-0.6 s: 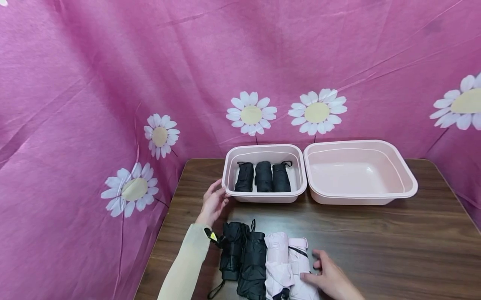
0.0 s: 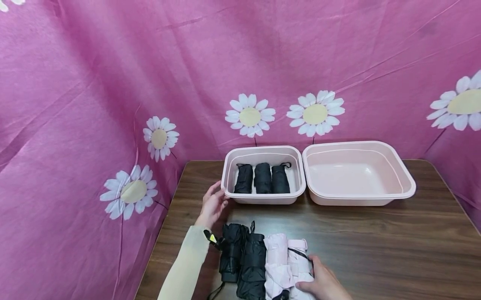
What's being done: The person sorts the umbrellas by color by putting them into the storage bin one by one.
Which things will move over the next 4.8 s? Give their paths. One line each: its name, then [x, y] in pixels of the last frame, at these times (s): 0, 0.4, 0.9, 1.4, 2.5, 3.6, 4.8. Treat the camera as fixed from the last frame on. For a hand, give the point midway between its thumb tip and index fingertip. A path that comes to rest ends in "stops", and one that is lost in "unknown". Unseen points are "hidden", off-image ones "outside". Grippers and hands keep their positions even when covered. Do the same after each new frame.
pink folded umbrella with black stripe: [301, 270] [299, 269] [299, 266] [300, 265] [305, 257] [316, 238] [331, 213]
right hand: [308, 275] [306, 277] [307, 273] [308, 270] [314, 260] [327, 242] [343, 217]

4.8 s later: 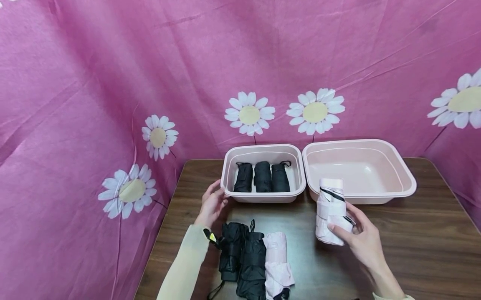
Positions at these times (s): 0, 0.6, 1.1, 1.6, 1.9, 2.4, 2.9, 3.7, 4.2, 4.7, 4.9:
pink folded umbrella with black stripe: [331, 212] [339, 195] [343, 180] [343, 171] [338, 170] [332, 169] [325, 177] stops
right hand: [343, 216] [352, 199] [357, 182] [357, 174] [353, 171] [345, 168] [339, 172] [325, 189] [290, 246] [282, 258] [284, 258]

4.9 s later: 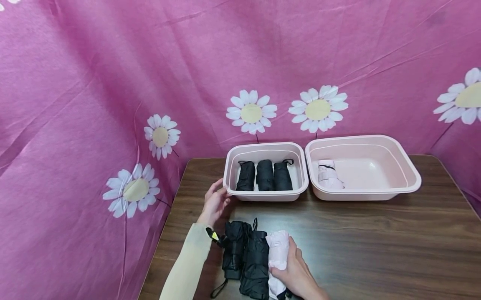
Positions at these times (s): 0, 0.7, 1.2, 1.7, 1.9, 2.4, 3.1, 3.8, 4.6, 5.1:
pink folded umbrella: [279, 263] [279, 264] [281, 261] [289, 251] [294, 247] [305, 238] [333, 218] [362, 199] [386, 176] [385, 168]
right hand: [286, 256] [289, 258] [290, 253] [299, 244] [303, 240] [316, 233] [345, 215] [377, 196] [395, 176] unknown

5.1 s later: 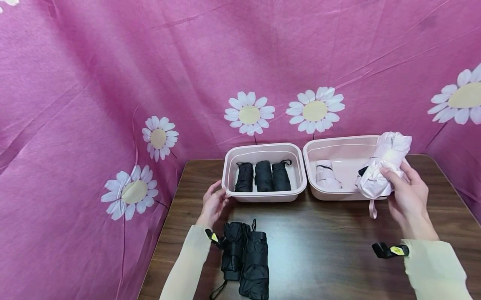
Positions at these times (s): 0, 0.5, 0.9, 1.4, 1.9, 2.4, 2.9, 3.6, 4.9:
pink folded umbrella: [381, 168] [381, 161] [378, 160] [373, 161] [370, 163] [369, 164] [355, 173] stops

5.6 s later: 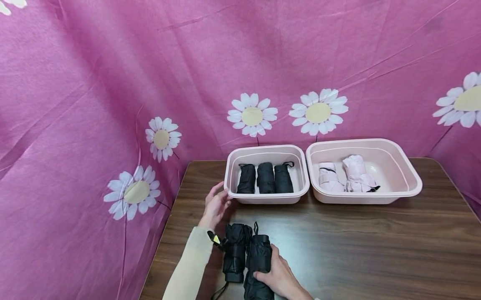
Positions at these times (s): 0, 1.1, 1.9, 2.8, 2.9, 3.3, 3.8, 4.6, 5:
black folded umbrella: [259, 268] [263, 268] [266, 258] [283, 215] [285, 211] [291, 196] [295, 182] [292, 170] [291, 166]
right hand: [268, 261] [271, 263] [273, 252] [294, 211] [296, 208] [305, 193] [308, 179] [305, 167] [306, 162]

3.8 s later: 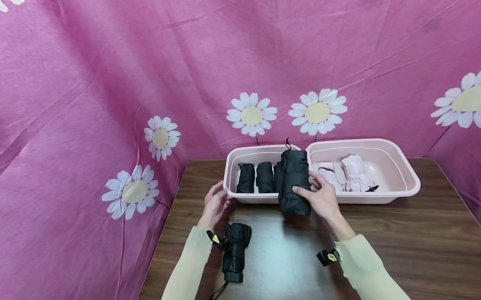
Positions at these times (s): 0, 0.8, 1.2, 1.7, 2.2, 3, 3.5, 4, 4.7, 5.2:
black folded umbrella: [295, 182] [292, 170] [290, 165] [282, 172] stops
right hand: [307, 179] [305, 166] [305, 161] [304, 166] [289, 185] [246, 238] [240, 247] [242, 249] [246, 247] [251, 244]

